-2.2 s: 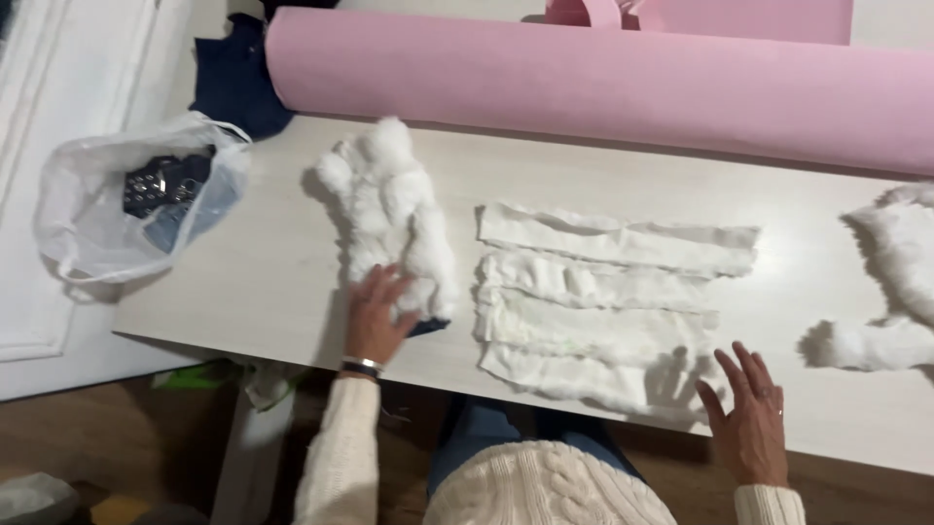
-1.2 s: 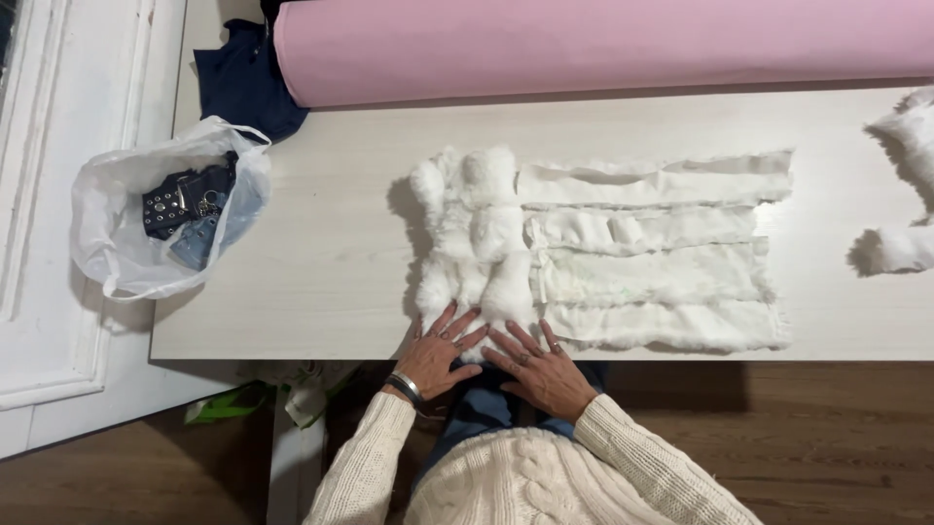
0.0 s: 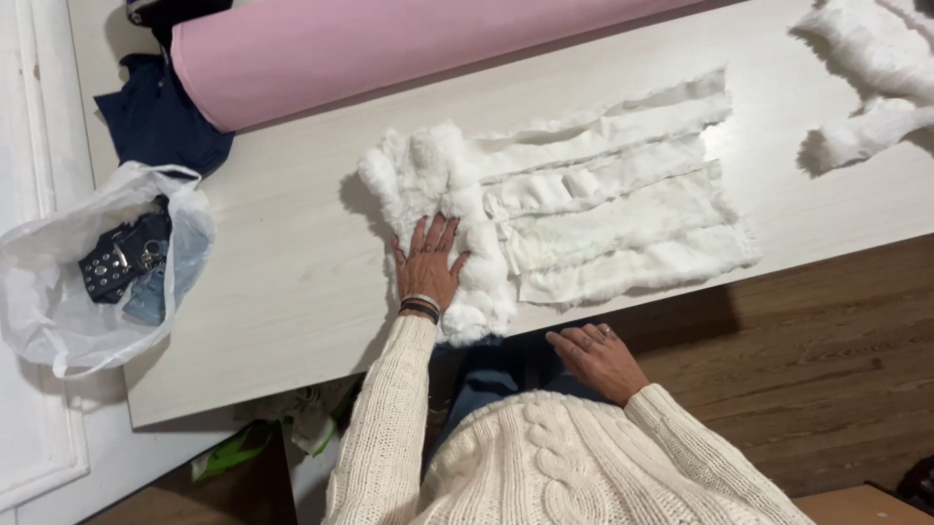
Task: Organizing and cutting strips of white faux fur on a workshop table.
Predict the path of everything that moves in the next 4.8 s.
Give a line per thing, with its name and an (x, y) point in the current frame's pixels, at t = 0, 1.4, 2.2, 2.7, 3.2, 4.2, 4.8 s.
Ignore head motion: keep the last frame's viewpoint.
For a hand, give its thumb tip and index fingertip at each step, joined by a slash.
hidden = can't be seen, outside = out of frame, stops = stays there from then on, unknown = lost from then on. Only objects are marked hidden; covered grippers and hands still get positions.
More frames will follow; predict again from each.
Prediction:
fluffy white fur panel with denim backing: (442, 233) (441, 232) (439, 231) (438, 232) (439, 232) (423, 231) (417, 234)
left hand: (467, 256)/(455, 219) (467, 252)/(455, 216) (466, 251)/(453, 215) (465, 250)/(452, 216) (466, 250)/(453, 216) (508, 265)/(526, 247) (542, 309)/(553, 257)
right hand: (557, 350)/(547, 334) (562, 352)/(552, 341) (560, 354)/(550, 344) (560, 354)/(551, 344) (563, 346)/(551, 332) (547, 319)/(535, 300) (650, 262)/(672, 211)

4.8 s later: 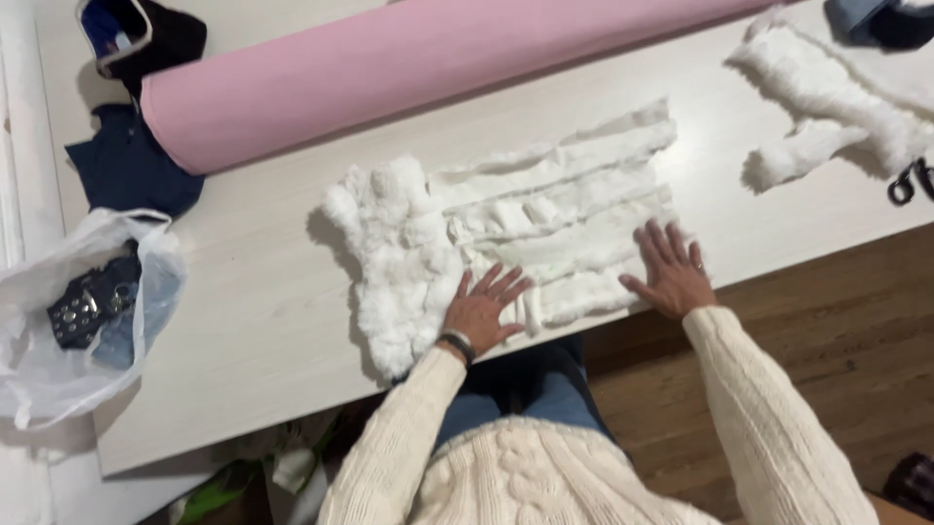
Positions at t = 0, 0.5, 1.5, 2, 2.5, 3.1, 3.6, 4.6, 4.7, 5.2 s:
fluffy white fur panel with denim backing: (397, 265) (403, 264) (303, 241) stops
short white faux fur strip: (806, 152) (806, 152) (887, 122) (914, 102) outside (749, 168) (751, 198) (727, 192) (731, 192) (724, 199)
left hand: (522, 332)/(529, 280) (444, 317)/(427, 274) (505, 323)/(492, 276) (530, 318)/(505, 257) (524, 309)/(503, 247) (663, 197)/(660, 207) (693, 244)/(661, 247) (636, 211)/(634, 177) (637, 210)/(635, 176) (649, 225)/(652, 197)
right hand: (620, 280)/(636, 231) (624, 283)/(633, 239) (841, 157)/(839, 135) unknown

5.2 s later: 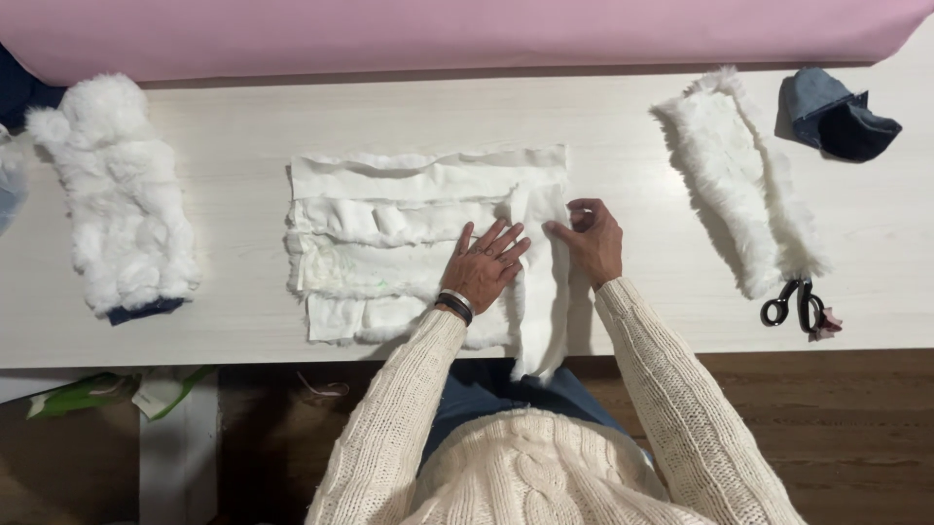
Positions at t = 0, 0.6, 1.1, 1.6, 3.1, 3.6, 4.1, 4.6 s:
short white faux fur strip: (540, 281) (538, 284) (546, 290) (555, 284) (623, 264) (618, 259) (617, 268) (623, 273)
left hand: (518, 268)/(529, 241) (515, 271)/(520, 233) (521, 262)/(513, 221) (561, 336)/(557, 338) (603, 213)/(587, 183) (600, 216)/(580, 186) (613, 252)/(610, 225) (613, 252)/(615, 219)
right hand: (542, 227)/(569, 211) (538, 261)/(550, 215) (550, 259)/(582, 218) (574, 228)/(601, 207) (684, 340)/(676, 317) (605, 386)/(609, 347) (674, 307)/(691, 275) (668, 255)/(701, 226)

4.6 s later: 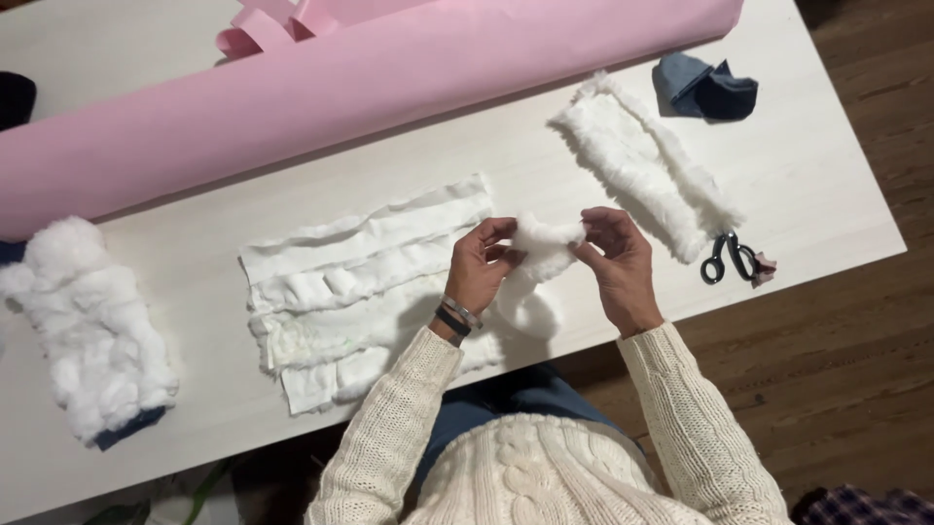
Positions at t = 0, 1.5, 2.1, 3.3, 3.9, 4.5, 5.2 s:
short white faux fur strip: (537, 270) (500, 300) (488, 300) (481, 300) (486, 303) (487, 305) (506, 301)
left hand: (525, 253)/(518, 224) (476, 275)/(467, 277) (454, 261)/(445, 259) (433, 288)/(420, 253) (440, 295)/(431, 259) (446, 338)/(441, 297) (509, 342)/(508, 342)
right hand: (566, 243)/(586, 210) (501, 244)/(522, 222) (480, 243)/(494, 236) (453, 285)/(443, 243) (457, 284)/(443, 247) (452, 296)/(441, 248) (455, 287)/(443, 246)

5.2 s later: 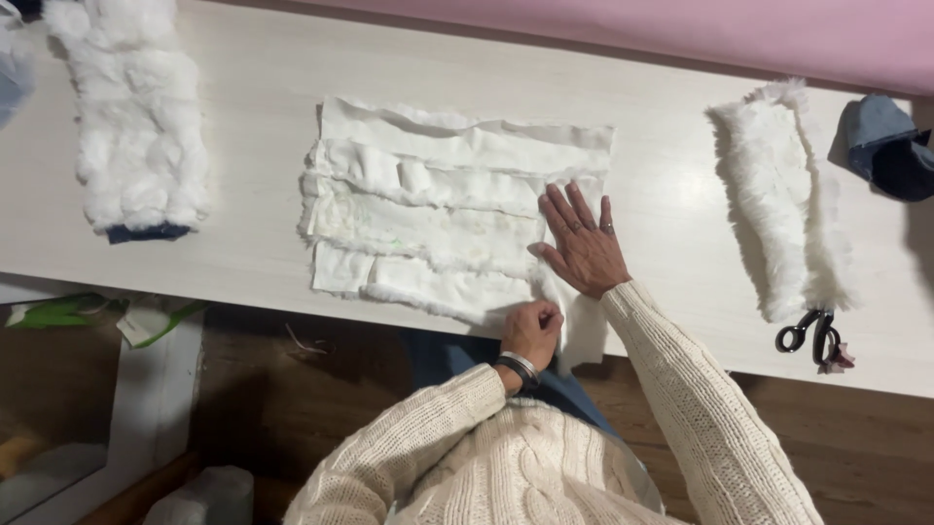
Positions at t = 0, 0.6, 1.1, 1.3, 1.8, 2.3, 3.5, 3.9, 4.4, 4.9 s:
left hand: (560, 321)/(557, 319) (559, 335)/(566, 311) (532, 339)/(556, 326) stops

